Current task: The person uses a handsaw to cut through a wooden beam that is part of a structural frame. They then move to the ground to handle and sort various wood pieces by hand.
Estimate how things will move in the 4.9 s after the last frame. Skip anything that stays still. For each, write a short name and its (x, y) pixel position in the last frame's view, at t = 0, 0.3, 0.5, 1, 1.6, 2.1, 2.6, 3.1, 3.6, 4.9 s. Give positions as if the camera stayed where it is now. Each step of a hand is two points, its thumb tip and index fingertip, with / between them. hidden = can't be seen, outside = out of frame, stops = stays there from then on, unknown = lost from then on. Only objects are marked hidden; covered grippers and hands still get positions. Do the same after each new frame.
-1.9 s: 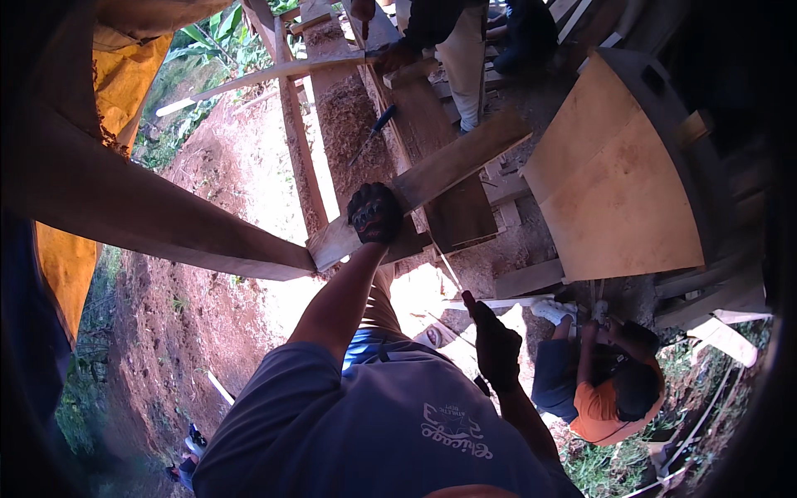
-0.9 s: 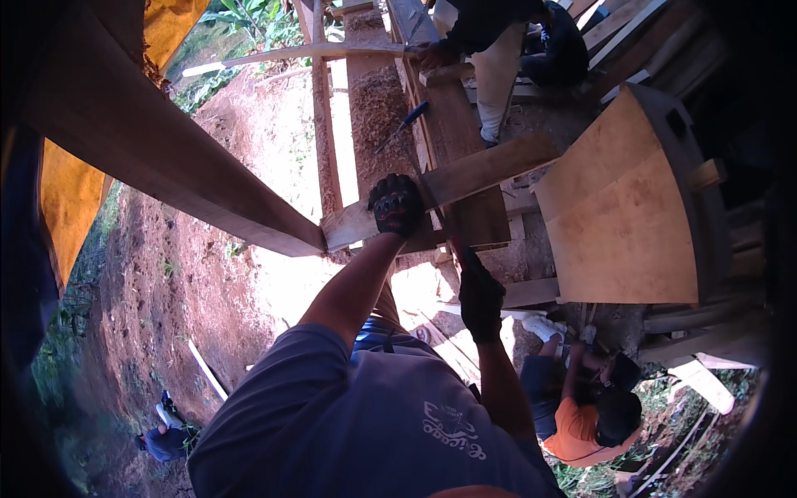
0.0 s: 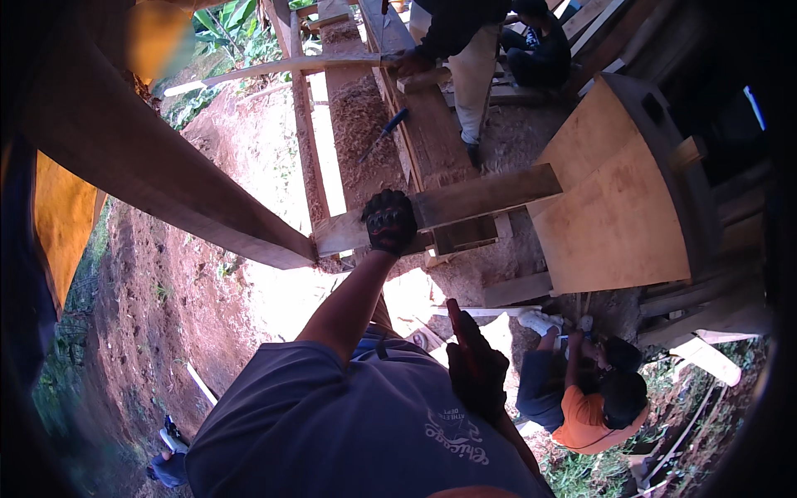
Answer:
red-handled handsaw: (442, 268) (429, 227) (440, 269) (437, 262) (449, 270) (432, 226) (429, 231) (430, 223) (433, 227) (442, 257)
notched wooden plank: (438, 207) (435, 204) (434, 204) (430, 201) (445, 203) (446, 210) (443, 210) (443, 208) (436, 197) (426, 187)
left hand: (404, 207)/(400, 203) (403, 207)/(400, 202) (403, 207)/(398, 203) (401, 205)/(395, 200) (417, 205)/(409, 200) (412, 208)/(409, 203) (409, 211)/(406, 206) (411, 208)/(408, 204) (409, 206)/(406, 201) (403, 191)/(396, 189)
right hand: (453, 348)/(460, 314) (436, 285)/(445, 254) (459, 335)/(455, 304) (456, 322)/(460, 294) (465, 352)/(469, 354) (443, 276)/(445, 254) (438, 285)/(442, 254) (443, 276)/(449, 249) (453, 290)/(454, 267) (465, 328)/(465, 297)

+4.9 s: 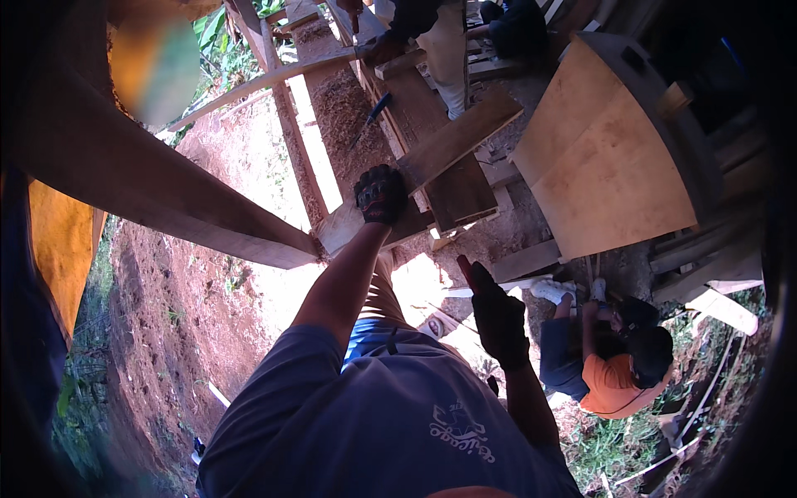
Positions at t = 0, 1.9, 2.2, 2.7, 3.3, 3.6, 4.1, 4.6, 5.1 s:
red-handled handsaw: (443, 232) (435, 196) (430, 184) (422, 190) (436, 252) (422, 216) (412, 197) (409, 208) (432, 250)
notched wooden plank: (418, 167) (421, 168) (426, 179) (431, 179) (427, 179) (433, 182) (424, 178) (421, 177) (410, 173)
left hand: (396, 174)/(389, 174) (387, 177)/(381, 175) (397, 182)/(392, 180) (399, 179)/(393, 178) (392, 176)/(387, 179) (387, 177)/(382, 180) (387, 185)/(376, 177) (385, 183)/(373, 177) (378, 175)/(368, 172)
right hand: (477, 300)/(473, 268) (476, 265)/(476, 239) (458, 249)/(461, 222) (449, 248)/(442, 223) (453, 312)/(451, 286) (433, 282)/(436, 255) (422, 273)/(425, 253) (429, 294)/(429, 266) (450, 315)/(450, 294)

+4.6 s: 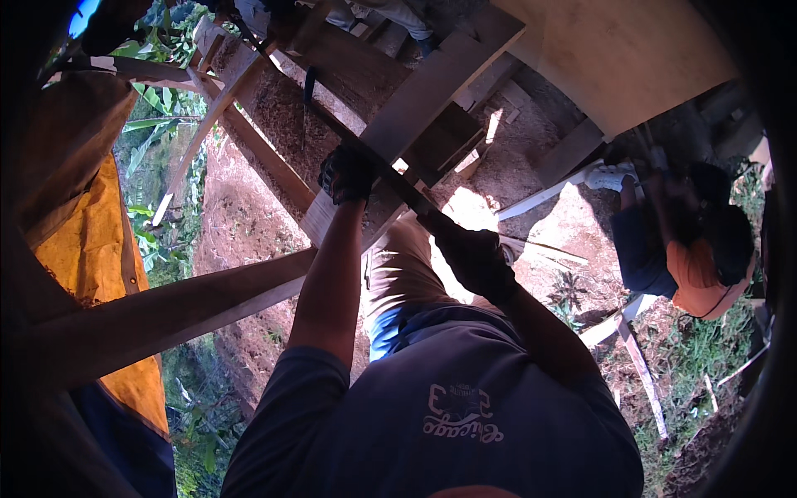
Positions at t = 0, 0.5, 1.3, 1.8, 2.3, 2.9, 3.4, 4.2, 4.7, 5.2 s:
red-handled handsaw: (390, 174) (433, 211) (387, 174) (383, 172) (413, 199) (417, 199) (421, 206) (401, 185) (414, 192) (420, 182)
left hand: (364, 154)/(350, 154) (355, 148)/(345, 150) (361, 148)/(350, 147) (357, 145)/(346, 143) (356, 146)/(346, 146) (356, 143)/(356, 148) (353, 143)/(353, 149) (355, 142)/(353, 148) (360, 143)/(361, 145) (370, 140)/(371, 142)
right hand: (454, 254)/(439, 227) (480, 275)/(471, 253) (445, 247)/(434, 217) (436, 253)/(430, 225) (465, 266)/(455, 241) (463, 247)/(446, 218) (473, 262)/(455, 233) (449, 244)/(438, 215) (469, 251)/(444, 219) (476, 235)/(444, 201)

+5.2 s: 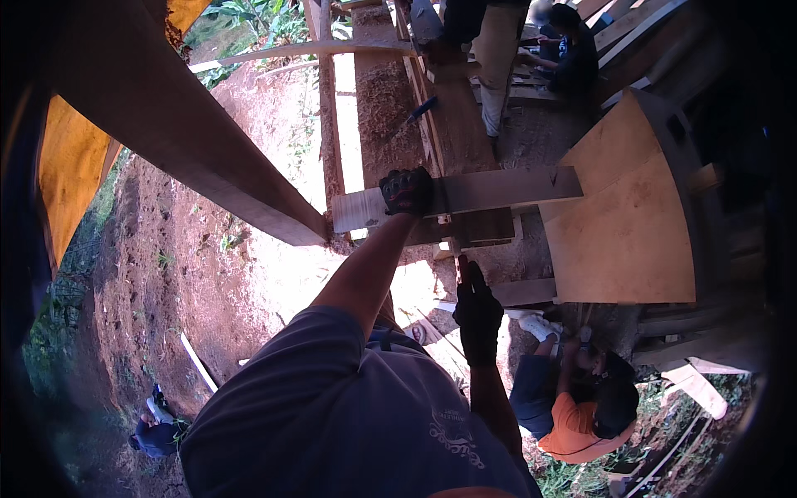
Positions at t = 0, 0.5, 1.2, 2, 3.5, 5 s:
red-handled handsaw: (453, 237) (441, 224) (444, 244) (439, 206) (436, 206) (451, 245)
notched wooden plank: (456, 194) (445, 190) (455, 191) (452, 190) (445, 184) (445, 181)
left hand: (420, 179)/(416, 180) (417, 178)/(414, 181) (417, 178)/(413, 182) (421, 178)/(417, 181) (431, 216)/(412, 168) (428, 213)/(411, 173)
right hand: (461, 298)/(463, 261) (449, 284)/(456, 256) (454, 307)/(461, 267) (448, 253)/(452, 226) (444, 259)/(447, 229) (469, 315)/(470, 292)

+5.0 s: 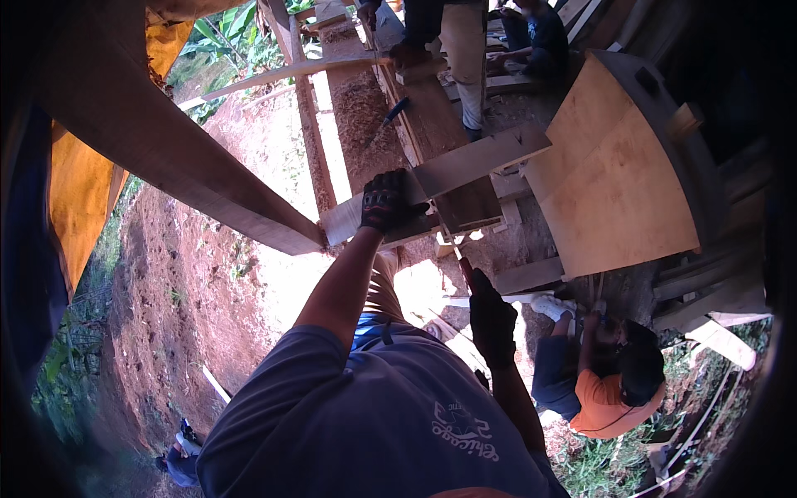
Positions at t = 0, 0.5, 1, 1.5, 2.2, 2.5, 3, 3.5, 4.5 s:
red-handled handsaw: (446, 232) (440, 220) (466, 274) (427, 198) (442, 242) (438, 244) (452, 269) (453, 241) (438, 209)
left hand: (424, 208)/(404, 172) (423, 210)/(403, 172) (420, 204)/(396, 169) (424, 217)/(407, 177) (422, 216)/(404, 175) (427, 218)/(411, 176) (425, 215)/(406, 175) (406, 198)/(401, 181) (408, 188)/(404, 182)
right hand: (473, 298)/(471, 275) (467, 284)/(461, 253) (484, 338)/(482, 305) (448, 250)/(444, 241) (459, 308)/(458, 284) (463, 303)/(460, 271) (466, 317)/(467, 290) (480, 328)/(482, 290) (459, 266)/(458, 240)

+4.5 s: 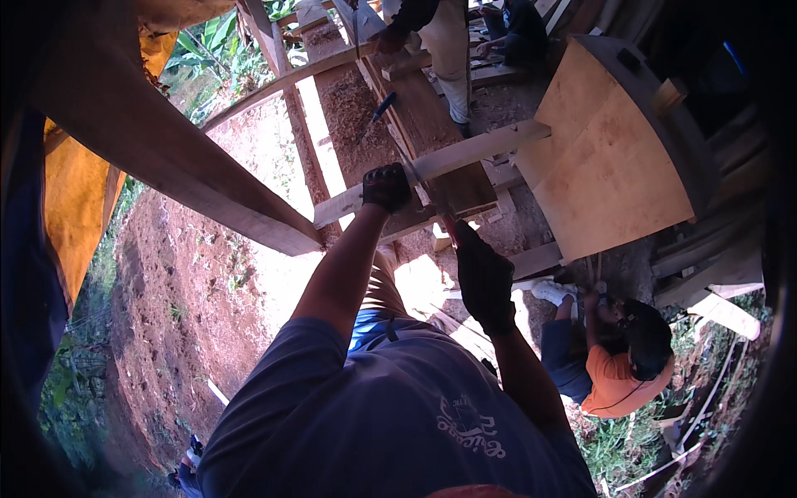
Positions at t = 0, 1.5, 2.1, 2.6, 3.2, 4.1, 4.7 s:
red-handled handsaw: (431, 197) (441, 223) (448, 236) (419, 190) (435, 217) (411, 167) (415, 166)
notched wooden plank: (432, 164) (428, 166) (426, 164) (426, 168) (416, 156) stops
left hand: (398, 182)/(393, 177) (401, 182)/(399, 178) (397, 179)/(396, 174) (400, 183)/(395, 176) (394, 168)/(388, 164) (392, 164)/(388, 161) (390, 177)/(389, 172)
right hand: (457, 251)/(454, 225) (449, 243)/(444, 215) (471, 308)/(470, 301) (444, 241)/(442, 217) (465, 294)/(466, 268) (435, 217)/(429, 188) (446, 223)/(441, 198)

